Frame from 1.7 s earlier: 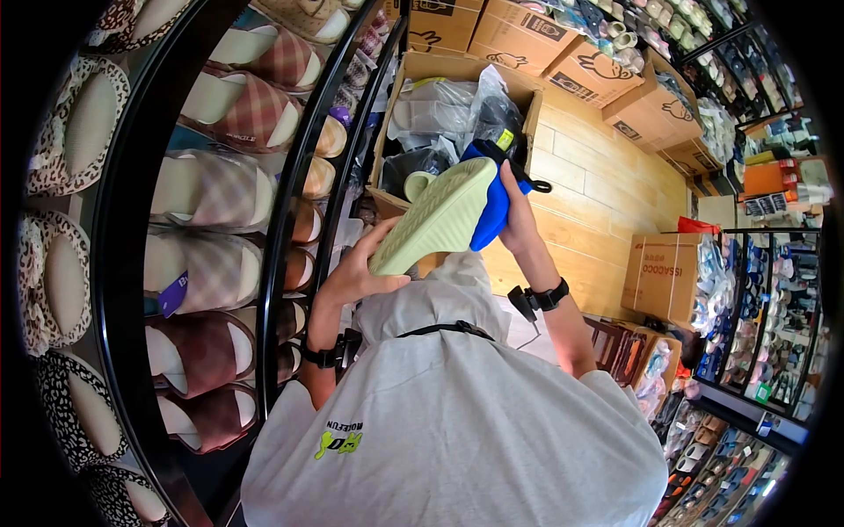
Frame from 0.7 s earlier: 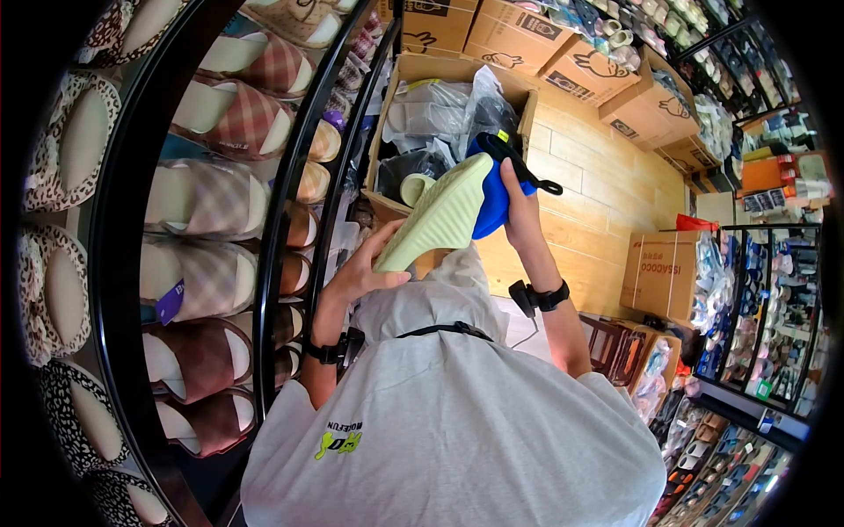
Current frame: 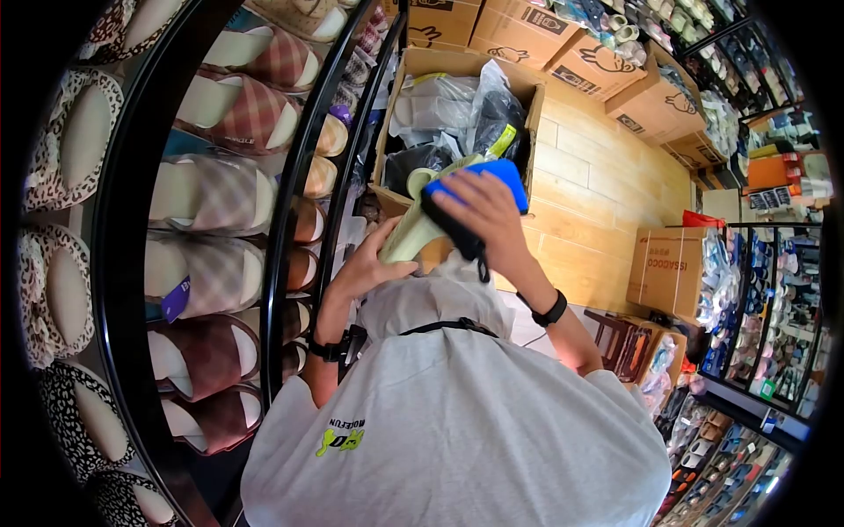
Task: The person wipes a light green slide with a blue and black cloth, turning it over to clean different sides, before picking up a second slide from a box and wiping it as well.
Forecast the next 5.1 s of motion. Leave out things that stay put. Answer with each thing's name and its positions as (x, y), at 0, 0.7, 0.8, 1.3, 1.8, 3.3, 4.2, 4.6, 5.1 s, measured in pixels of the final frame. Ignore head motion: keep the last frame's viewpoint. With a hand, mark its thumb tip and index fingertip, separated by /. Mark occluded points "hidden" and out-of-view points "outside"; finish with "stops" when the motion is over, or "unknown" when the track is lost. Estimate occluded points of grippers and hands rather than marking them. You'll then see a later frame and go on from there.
blue and black cloth: (475, 206) (451, 234) (455, 228) (476, 211) (490, 203) (489, 209) (471, 239) (482, 224) (484, 216)
left hand: (414, 264)/(411, 215) (411, 263)/(410, 218) (411, 264)/(409, 219) (412, 269)/(408, 222) (418, 270)/(416, 225) (416, 280)/(417, 229) (414, 272)/(420, 237) (425, 268)/(427, 233) (424, 263)/(426, 223)
right hand: (458, 225)/(437, 188) (441, 257)/(409, 232) (448, 253)/(415, 228) (461, 225)/(442, 188) (482, 208)/(463, 170) (475, 220)/(456, 184) (460, 254)/(436, 229) (462, 234)/(452, 201) (470, 225)/(458, 189)

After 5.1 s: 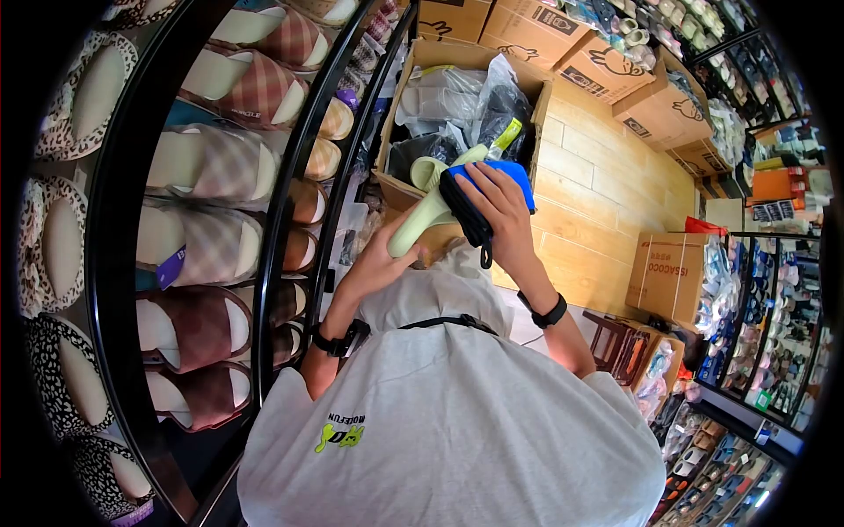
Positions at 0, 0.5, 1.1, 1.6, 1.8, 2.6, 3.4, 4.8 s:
light green slide: (437, 202) (437, 193) (444, 195) (445, 193) (438, 201) (443, 191) (444, 186) (437, 198)
blue and black cloth: (485, 199) (457, 209) (445, 224) (446, 228) (455, 216) stops
left hand: (423, 246)/(427, 206) (420, 241)/(416, 203) (420, 254)/(422, 219) (423, 253)/(421, 203) (417, 253)/(416, 210) (415, 247)/(414, 208) (419, 247)/(413, 192) (414, 248)/(409, 193)
right hand: (470, 208)/(460, 170) (446, 229)/(420, 197) (436, 251)/(402, 223) (440, 257)/(405, 232) (439, 241)/(414, 207) (436, 242)/(409, 210) (434, 247)/(403, 219) (441, 236)/(412, 204)

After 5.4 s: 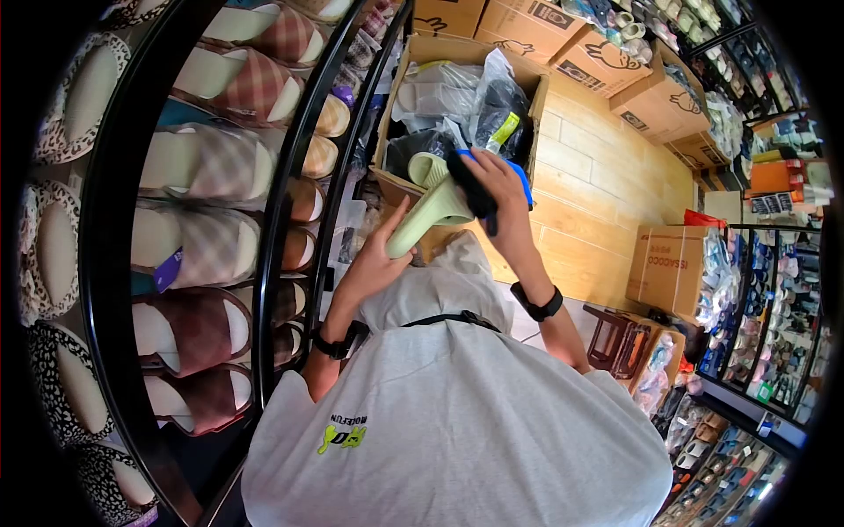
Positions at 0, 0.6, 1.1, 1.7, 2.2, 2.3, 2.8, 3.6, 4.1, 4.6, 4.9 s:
light green slide: (435, 207) (441, 197) (450, 182) (435, 135) (459, 163) (460, 164) (447, 182) (474, 128) (466, 123) stops
blue and black cloth: (488, 182) (494, 157) (503, 143) (515, 193) (525, 170) (527, 169) (514, 167) (548, 176) (541, 181) (534, 186) (543, 177)
left hand: (409, 248)/(408, 192) (405, 246)/(407, 178) (422, 228)/(421, 161) (424, 188)/(433, 164) (456, 210)/(456, 194) (458, 214)/(456, 197) (425, 158)/(448, 170) (441, 116)/(477, 113) (432, 114)/(463, 105) (417, 112)/(480, 111) (423, 114)/(464, 106)
right hand: (477, 194)/(462, 155) (475, 160)/(482, 125) (486, 152)/(481, 113) (512, 200)/(485, 169) (527, 128)/(503, 137) (524, 126)/(500, 139) (508, 124)/(485, 133) (533, 185)/(535, 149) (530, 199)/(522, 169) (528, 197)/(529, 155) (535, 187)/(542, 141)

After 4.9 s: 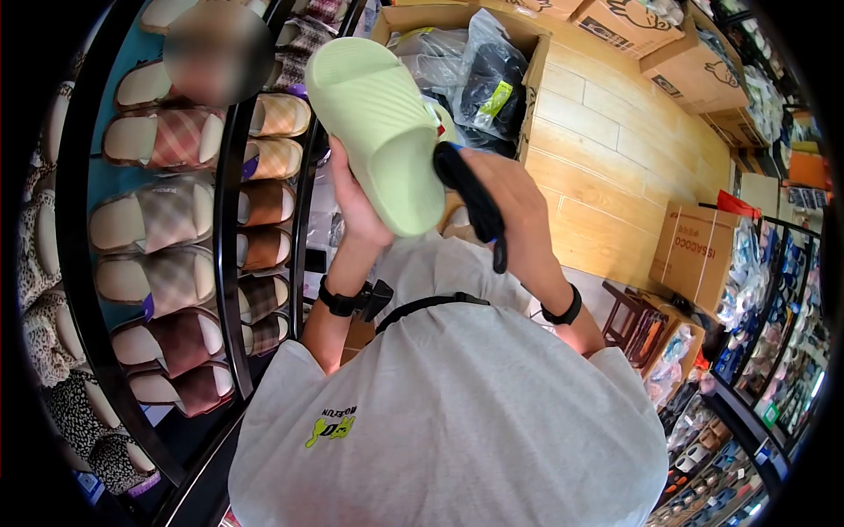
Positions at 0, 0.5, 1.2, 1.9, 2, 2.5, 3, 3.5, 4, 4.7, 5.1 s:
light green slide: (380, 134) (367, 129) (414, 153) (433, 146) (437, 145) (455, 148) (455, 150) (458, 177) (462, 178) (410, 164) (421, 160)
blue and black cloth: (472, 191) (454, 218) (510, 169) (498, 169) (486, 177) (479, 181) (480, 182) (509, 137) (509, 141) (499, 166) (471, 162)
left hand: (320, 135)/(385, 105) (315, 136)/(373, 101) (369, 157)/(404, 143) (459, 196)/(454, 151) (452, 195)/(441, 141) (460, 212)/(436, 138) (461, 216)/(447, 149) (455, 219)/(440, 137) (461, 220)/(445, 139) (409, 195)/(413, 176) (433, 200)/(435, 162)
right hand: (468, 200)/(464, 147) (444, 249)/(410, 219) (495, 167)/(501, 131) (472, 182)/(470, 139) (459, 203)/(438, 169) (449, 208)/(415, 189) (450, 209)/(416, 189) (510, 115)/(501, 103) (515, 114)/(500, 105) (489, 141)/(489, 133) (444, 185)/(424, 145)

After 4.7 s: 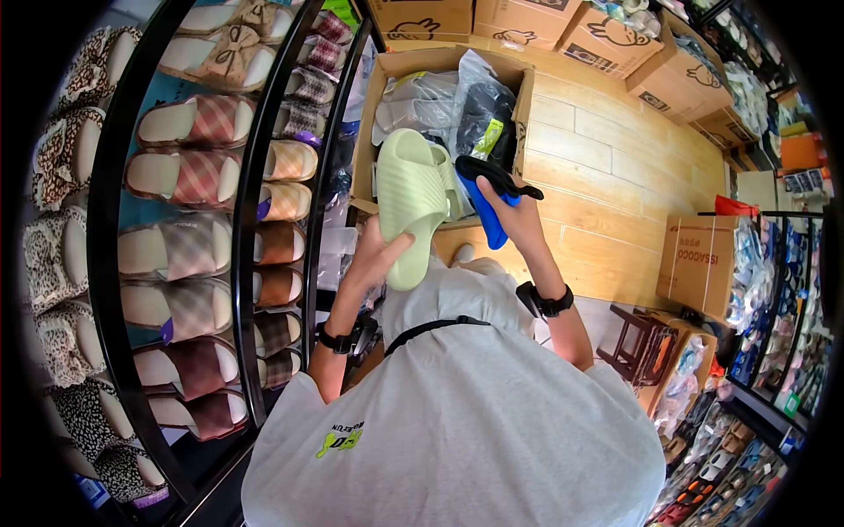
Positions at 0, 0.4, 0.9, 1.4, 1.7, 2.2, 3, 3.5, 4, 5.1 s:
light green slide: (409, 203) (419, 199) (431, 196) (436, 202) (429, 197) (430, 209) (432, 203) (427, 200) (420, 195) (414, 189)
blue and black cloth: (489, 199) (460, 197) (458, 197) (468, 190) (457, 207) (464, 196) (473, 195) (478, 193) (471, 202) (452, 225)
left hand: (410, 231)/(413, 214) (432, 235)/(431, 200) (432, 242)/(430, 198) (435, 242)/(426, 197) (428, 242)/(408, 175) (427, 249)/(412, 184) (426, 244)/(409, 173) (423, 241)/(399, 173) (412, 235)/(388, 172) (396, 226)/(376, 166)
right hand: (478, 177)/(479, 169) (439, 219)/(418, 184) (441, 232)/(408, 206) (456, 222)/(428, 191) (444, 243)/(407, 223) (457, 227)/(422, 204) (463, 220)/(435, 196) (466, 207)/(447, 174) (456, 219)/(439, 187) (440, 250)/(411, 234)

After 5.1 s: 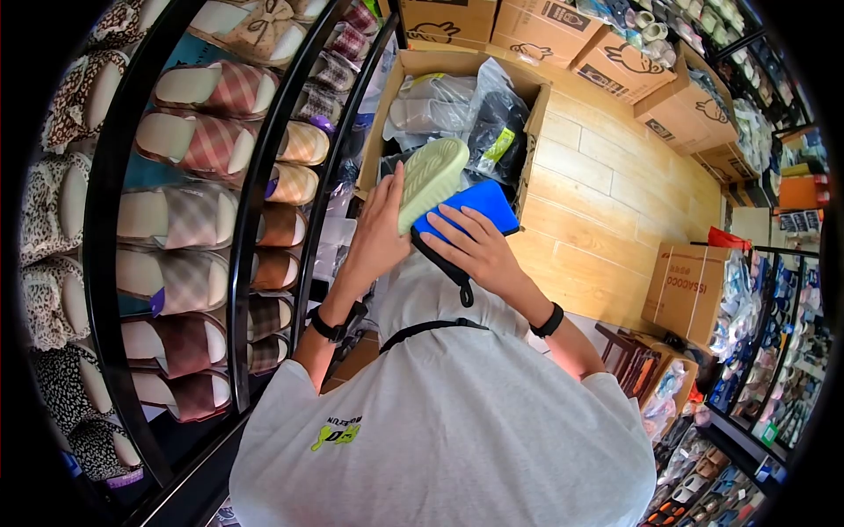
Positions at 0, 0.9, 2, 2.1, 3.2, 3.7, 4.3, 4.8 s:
light green slide: (430, 186) (425, 191) (410, 177) (403, 175) (431, 209) (438, 185) (424, 182) (418, 189)
blue and black cloth: (466, 225) (475, 208) (465, 227) (458, 242) (476, 253) (484, 236) (476, 230) (463, 221)
left hand: (406, 220)/(395, 157) (427, 231)/(420, 177) (417, 212)/(410, 181) (411, 206)/(401, 183) (416, 240)/(421, 187) (381, 208)/(366, 186) (390, 217)/(389, 204) (401, 234)/(408, 200)
right hand: (450, 248)/(425, 229) (466, 219)/(457, 185) (452, 254)/(432, 230) (453, 254)/(433, 227) (463, 243)/(456, 223) (475, 216)/(473, 194) (468, 210)/(462, 194) (451, 210)/(444, 191)

